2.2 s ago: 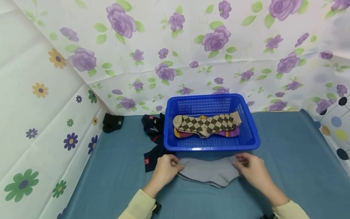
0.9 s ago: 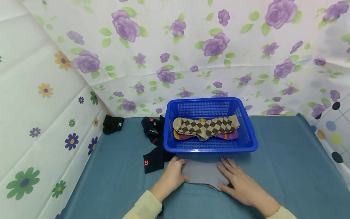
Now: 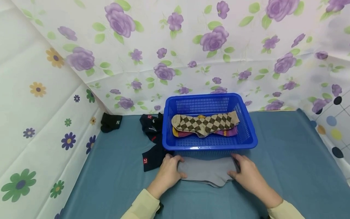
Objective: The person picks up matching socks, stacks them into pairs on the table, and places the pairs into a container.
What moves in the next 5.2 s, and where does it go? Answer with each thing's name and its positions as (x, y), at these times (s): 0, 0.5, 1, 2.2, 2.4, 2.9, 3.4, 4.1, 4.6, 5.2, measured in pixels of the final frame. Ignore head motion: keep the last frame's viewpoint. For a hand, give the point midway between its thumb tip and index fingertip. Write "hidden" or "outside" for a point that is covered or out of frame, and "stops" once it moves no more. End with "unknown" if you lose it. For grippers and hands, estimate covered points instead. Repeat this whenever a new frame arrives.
pair of gray socks: (206, 170) (206, 172) (208, 175) (207, 170) (207, 163) (205, 129) (204, 112) (203, 120) stops
left hand: (183, 167) (185, 169) (185, 171) (182, 167) (182, 160) (180, 130) (182, 113) (184, 119) (182, 120) (181, 122)
right hand: (226, 161) (224, 165) (225, 168) (230, 163) (232, 157) (231, 128) (222, 110) (220, 118) stops

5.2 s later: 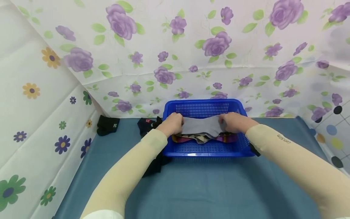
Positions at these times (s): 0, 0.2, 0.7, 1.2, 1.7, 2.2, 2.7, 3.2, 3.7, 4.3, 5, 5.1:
navy sock with red marks: (156, 164) (156, 164) (156, 164) (156, 164) (156, 164) (156, 164) (160, 161) (182, 177) (214, 187) (211, 178) stops
left hand: (181, 127) (181, 126) (183, 116) (197, 146) (203, 185) (172, 177) (154, 158) (176, 176) (204, 173) (205, 164) (206, 173) (207, 173)
right hand: (219, 125) (222, 125) (220, 122) (213, 145) (205, 178) (206, 183) (203, 180) (196, 185) (197, 177) (206, 166) (210, 159) (210, 160)

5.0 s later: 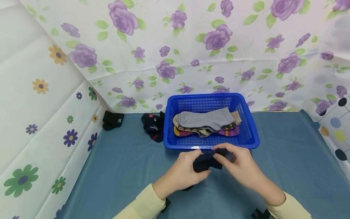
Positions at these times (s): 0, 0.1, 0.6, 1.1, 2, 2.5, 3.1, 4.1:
navy sock with red marks: (207, 161) (207, 162) (212, 167) (202, 165) (200, 172) (201, 171) stops
left hand: (206, 165) (208, 164) (198, 172) (184, 164) (178, 169) (176, 166) (176, 166) (153, 124)
right hand: (210, 151) (210, 152) (218, 153) (216, 159) (217, 171) (219, 169) (220, 169) (218, 166)

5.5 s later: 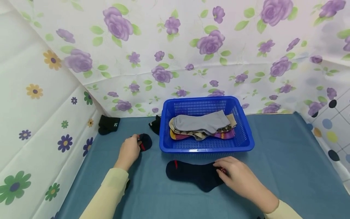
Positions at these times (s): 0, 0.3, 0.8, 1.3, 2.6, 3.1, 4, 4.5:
navy sock with red marks: (144, 142) (149, 134) (182, 136) (205, 162) (200, 150) (197, 145) (197, 150) (197, 145)
left hand: (139, 139) (144, 131) (176, 129) (200, 152) (196, 142) (178, 131) (174, 146) (171, 147)
right hand: (211, 167) (207, 164) (207, 151) (202, 152) (201, 152) (215, 142) (222, 150) (225, 144)

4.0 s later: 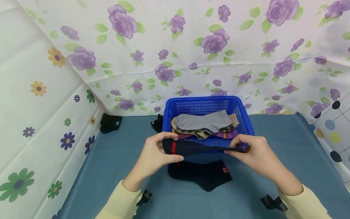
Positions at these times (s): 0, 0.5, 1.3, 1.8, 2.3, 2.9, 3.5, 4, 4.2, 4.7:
navy sock with red marks: (201, 149) (201, 144) (202, 143) (204, 145) (205, 162) (202, 173) stops
left hand: (178, 145) (174, 146) (172, 141) (172, 143) (175, 158) (174, 165) (171, 166) (176, 161) stops
right hand: (226, 150) (229, 144) (231, 138) (232, 137) (227, 153) (219, 163) (219, 162) (217, 162) (215, 168) (216, 171)

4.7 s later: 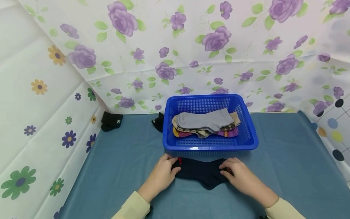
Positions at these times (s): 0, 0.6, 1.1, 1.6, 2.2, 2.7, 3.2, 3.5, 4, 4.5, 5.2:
navy sock with red marks: (201, 175) (201, 175) (202, 173) (201, 174) (201, 184) (201, 179) (208, 154) (209, 131) (208, 118) (205, 117) (205, 119)
navy sock with red marks: (201, 171) (202, 171) (201, 170) (202, 171) (201, 180) (201, 174) (206, 146) (206, 124) (207, 114) (205, 116) (205, 118)
left hand: (177, 161) (176, 161) (177, 161) (177, 163) (173, 173) (173, 166) (174, 139) (176, 119) (178, 108) (179, 114) (182, 115)
right hand: (216, 169) (218, 169) (218, 167) (218, 165) (221, 176) (220, 169) (234, 147) (233, 125) (225, 106) (222, 108) (221, 114)

